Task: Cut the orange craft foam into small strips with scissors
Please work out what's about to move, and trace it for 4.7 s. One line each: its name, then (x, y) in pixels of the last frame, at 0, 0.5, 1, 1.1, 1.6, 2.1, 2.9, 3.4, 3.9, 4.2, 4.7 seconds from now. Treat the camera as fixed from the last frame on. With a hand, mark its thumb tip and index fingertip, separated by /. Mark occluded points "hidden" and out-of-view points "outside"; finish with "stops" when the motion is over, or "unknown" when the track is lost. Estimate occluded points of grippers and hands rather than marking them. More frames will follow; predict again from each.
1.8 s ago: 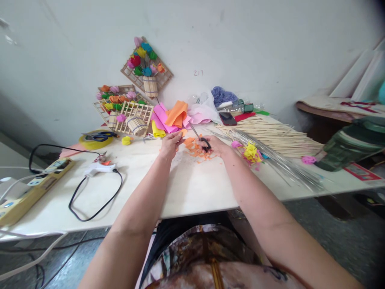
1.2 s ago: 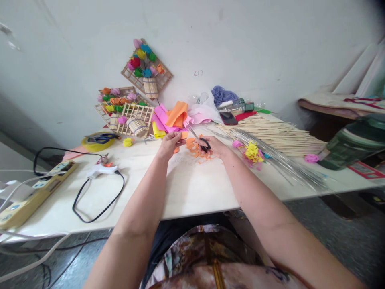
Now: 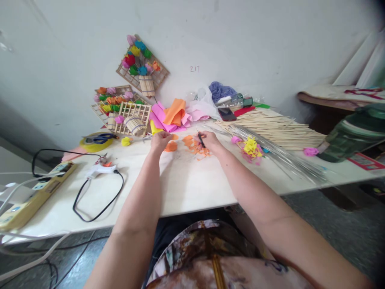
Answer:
black-handled scissors: (200, 136) (202, 134) (202, 132) (202, 131) (203, 131) (199, 134) (197, 133) (193, 138) (190, 140) stops
small orange foam piece: (173, 138) (173, 143) (163, 148) stops
small orange foam piece: (188, 140) (188, 140) (188, 140) (188, 140) (192, 141) (193, 141) (191, 137) (179, 131) stops
left hand: (174, 136)/(171, 138) (180, 141)/(178, 143) (186, 143)/(185, 146) (188, 141)/(185, 144) (196, 142)/(190, 143) (195, 144)/(193, 139) (195, 138)/(188, 142) (182, 130)/(176, 135) (178, 132)/(175, 132) stops
right hand: (193, 138)/(195, 138) (196, 136)/(197, 137) (197, 137)/(198, 133) (198, 137)/(199, 133) (198, 134)/(200, 129) (196, 140)/(195, 132) (196, 139)/(195, 132) (187, 138)/(190, 141) (184, 141)/(188, 146) stops

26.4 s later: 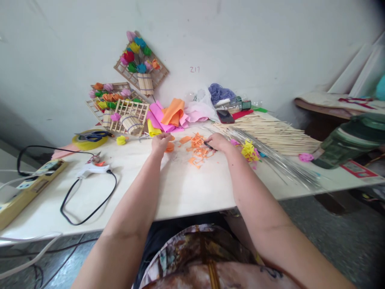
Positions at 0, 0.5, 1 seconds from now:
small orange foam piece: (171, 138) (165, 145) (165, 145)
left hand: (172, 136)/(172, 137) (186, 136)/(183, 131) (201, 141)/(200, 135)
right hand: (199, 147)/(204, 149) (205, 148)/(205, 144) (210, 130)/(213, 128)

